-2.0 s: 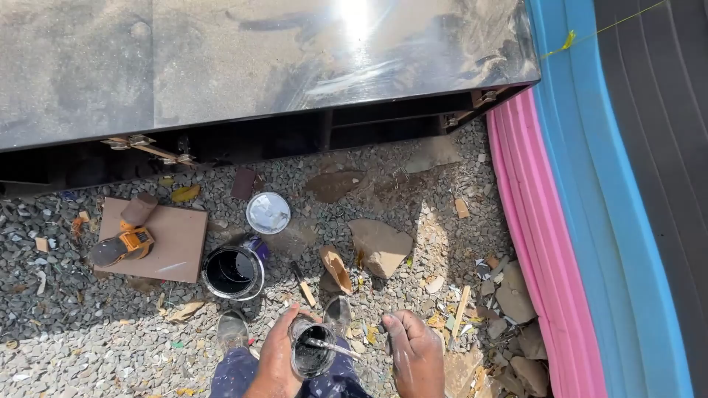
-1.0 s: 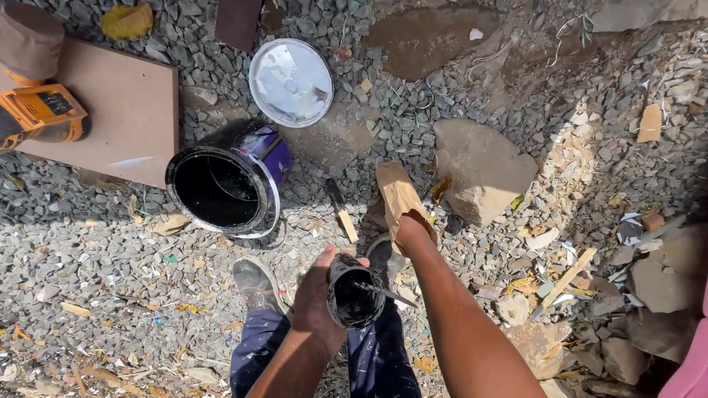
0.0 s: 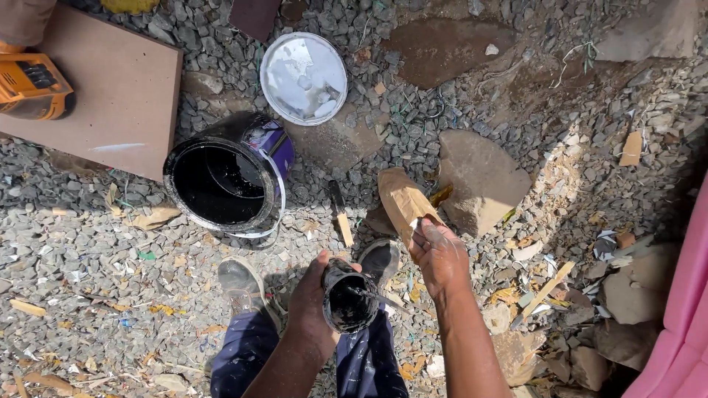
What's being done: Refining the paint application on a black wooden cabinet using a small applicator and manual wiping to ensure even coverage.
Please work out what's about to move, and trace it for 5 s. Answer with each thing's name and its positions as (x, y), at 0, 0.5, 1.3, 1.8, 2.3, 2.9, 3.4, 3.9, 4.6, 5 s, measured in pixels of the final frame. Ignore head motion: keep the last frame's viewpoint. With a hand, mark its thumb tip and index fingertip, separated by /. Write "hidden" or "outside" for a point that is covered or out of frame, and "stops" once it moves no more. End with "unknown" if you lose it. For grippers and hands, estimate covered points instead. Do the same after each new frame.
clear plastic cup of black paste: (350, 298) (365, 283) (377, 279) (345, 259) (296, 230) (207, 310) (135, 395) hidden hidden hidden
thin stirring stick: (378, 297) (389, 279) (396, 261) (364, 235) (313, 202) (208, 301) (145, 368) hidden hidden hidden
round paint can lid: (303, 78) (303, 78) (303, 78) (303, 78) (313, 72) (215, 180) stops
left hand: (324, 254)/(349, 263) (340, 265)/(334, 244) (340, 242)/(354, 242) (301, 242)/(305, 238) (252, 215)/(272, 205) (176, 290)/(198, 278) (87, 367)/(124, 354) unknown
right hand: (423, 223)/(423, 222) (434, 237)/(432, 228) (387, 324)/(390, 292) (375, 251)/(379, 233) (345, 101)/(356, 110) (252, 226)/(262, 237) (189, 311)/(216, 344) unknown

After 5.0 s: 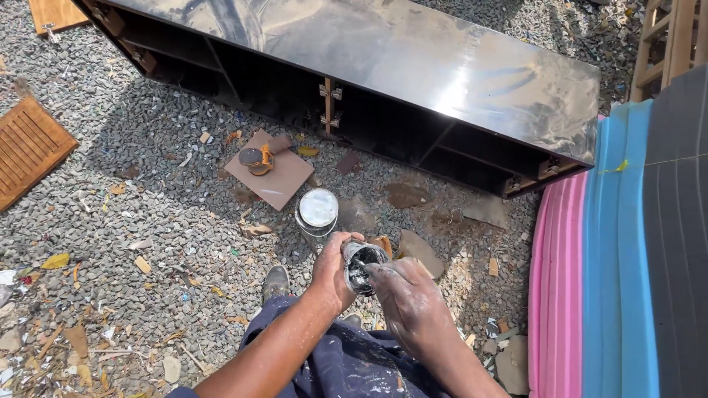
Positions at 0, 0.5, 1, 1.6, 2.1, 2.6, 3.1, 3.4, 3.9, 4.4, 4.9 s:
clear plastic cup of black paste: (365, 266) (358, 260) (351, 269) (344, 273) (339, 273) (335, 271) (330, 264) (328, 271) (339, 270) (346, 261) (352, 259)
thin stirring stick: (366, 269) (368, 268) (360, 272) (349, 282) (341, 271) (341, 271) (326, 273) (327, 268) (335, 274) (350, 257) (351, 273)
left hand: (355, 235)/(358, 238) (344, 232)/(346, 233) (329, 232)/(340, 242) (331, 240)/(333, 242) (324, 243)/(329, 244) (315, 236)/(320, 239) (308, 233)/(316, 234) (308, 238)/(315, 238) (317, 236)/(324, 239) (323, 232)/(330, 232) (333, 229)/(333, 230)
right hand: (374, 284)/(369, 269) (375, 285)/(372, 269) (359, 286)/(363, 263) (365, 289)/(370, 285) (366, 288)/(361, 283) (357, 284)/(351, 267) (345, 286)/(345, 290) (345, 284)/(346, 284) (351, 281)/(343, 272) (364, 278)/(357, 274) (360, 286)/(366, 277)

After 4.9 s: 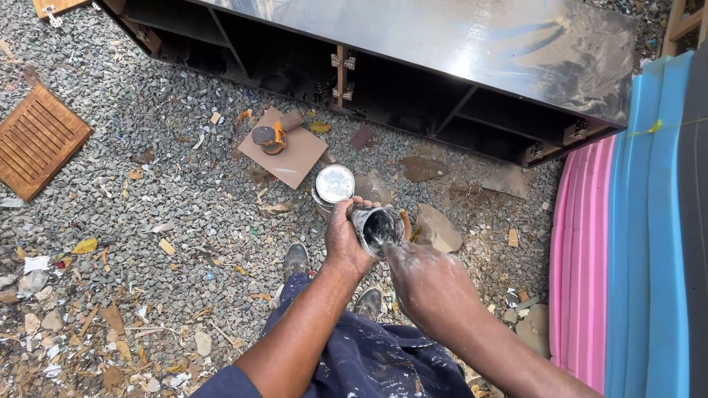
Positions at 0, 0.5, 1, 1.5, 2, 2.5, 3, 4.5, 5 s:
clear plastic cup of black paste: (378, 230) (381, 231) (387, 230) (390, 221) (377, 233) (374, 237) (379, 229) (392, 239) (417, 243)
thin stirring stick: (382, 242) (393, 240) (395, 228) (385, 233) (389, 244) (382, 241) (397, 227) (402, 259) (461, 224)
left hand: (358, 201)/(357, 201) (358, 201)/(360, 203) (359, 196)/(364, 205) (363, 194)/(368, 200) (354, 198)/(357, 204) (355, 197)/(363, 203) (359, 191)/(370, 196) (376, 195)/(382, 201) (400, 206)/(403, 212)
right hand: (392, 255)/(396, 247) (416, 246)/(410, 232) (417, 251)/(404, 229) (402, 258)/(393, 236) (409, 254)/(399, 244) (401, 250)/(392, 238) (426, 266)/(408, 232) (431, 293)/(404, 262) (465, 243)/(475, 227)

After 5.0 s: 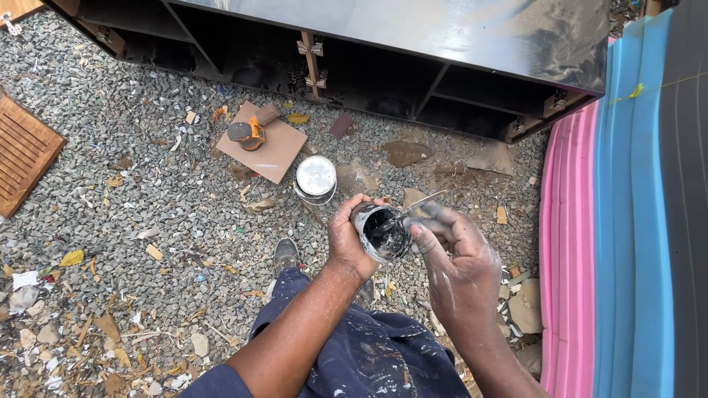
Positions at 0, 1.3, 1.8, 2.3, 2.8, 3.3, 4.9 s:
clear plastic cup of black paste: (382, 231) (420, 217) (427, 199) (451, 172) (573, 165) (669, 128) (599, 37)
thin stirring stick: (412, 209) hidden (447, 188) (476, 188) (600, 164) (680, 117) (605, 33)
left hand: (362, 194)/(365, 200) (422, 182)/(425, 206) (427, 163)/(428, 189) (444, 144)/(448, 169) (561, 150)/(571, 168) (702, 141)/(668, 128) (607, 59)/(600, 52)
right hand: (415, 229)/(428, 211) (439, 206)/(436, 223) (459, 168)/(436, 176) (526, 142)/(517, 147) (680, 154)/(666, 144) outside (617, 99)/(605, 96)

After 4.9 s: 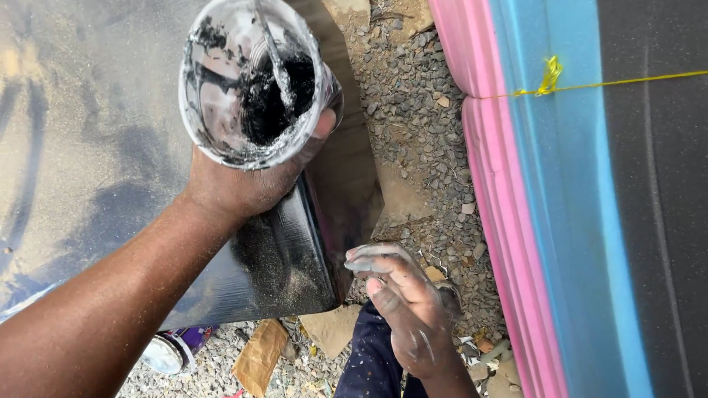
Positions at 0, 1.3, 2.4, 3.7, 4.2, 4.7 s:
clear plastic cup of black paste: (258, 84) (260, 80) (264, 72) (341, 122) (333, 116) (331, 125)
thin stirring stick: (273, 53) (281, 65) (288, 58) (353, 149) (368, 184) (359, 202)
left hand: (325, 132)/(317, 93) (326, 109)/(315, 74) (331, 103)/(325, 70) (330, 103)/(315, 55) (317, 101)/(307, 50) (309, 97)/(303, 55)
right hand: (373, 287)/(349, 270) (360, 307)/(342, 288) (379, 325)/(359, 289) (362, 133)/(306, 98) (347, 140)/(366, 150) (344, 140)/(347, 139)

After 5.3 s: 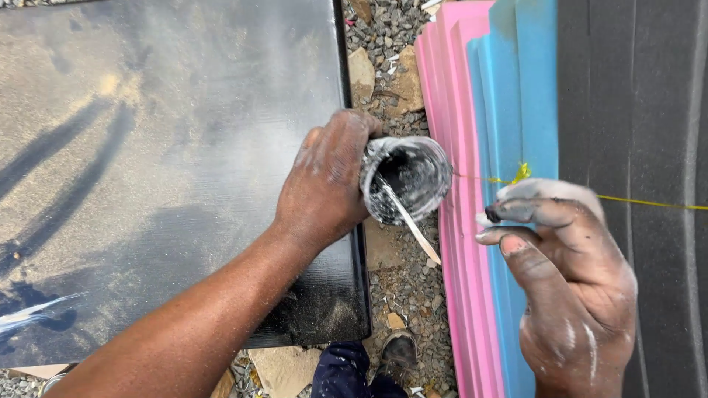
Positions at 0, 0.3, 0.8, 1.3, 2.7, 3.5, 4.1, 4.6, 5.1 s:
clear plastic cup of black paste: (404, 179) (402, 165) (399, 151) (395, 147) (381, 144) (361, 138) (364, 133) (393, 139) (397, 172)
thin stirring stick: (408, 221) (394, 199) (383, 178) (375, 170) (349, 168) (328, 170) (332, 160) (377, 161) (380, 205)
left hand: (387, 169)/(380, 139) (389, 165)/(379, 140) (389, 163)/(382, 131) (382, 168)/(376, 132) (377, 169)/(374, 139) (368, 161)/(357, 115) (377, 162)/(364, 133) (385, 157)/(376, 122) (388, 167)/(393, 135)
right hand: (497, 235)/(487, 214) (412, 292)/(397, 278) (401, 299)/(375, 277) (420, 329)/(383, 321) (413, 281)/(380, 265) (406, 280)/(381, 262) (412, 285)/(384, 262) (400, 266)/(377, 248) (458, 228)/(469, 228)

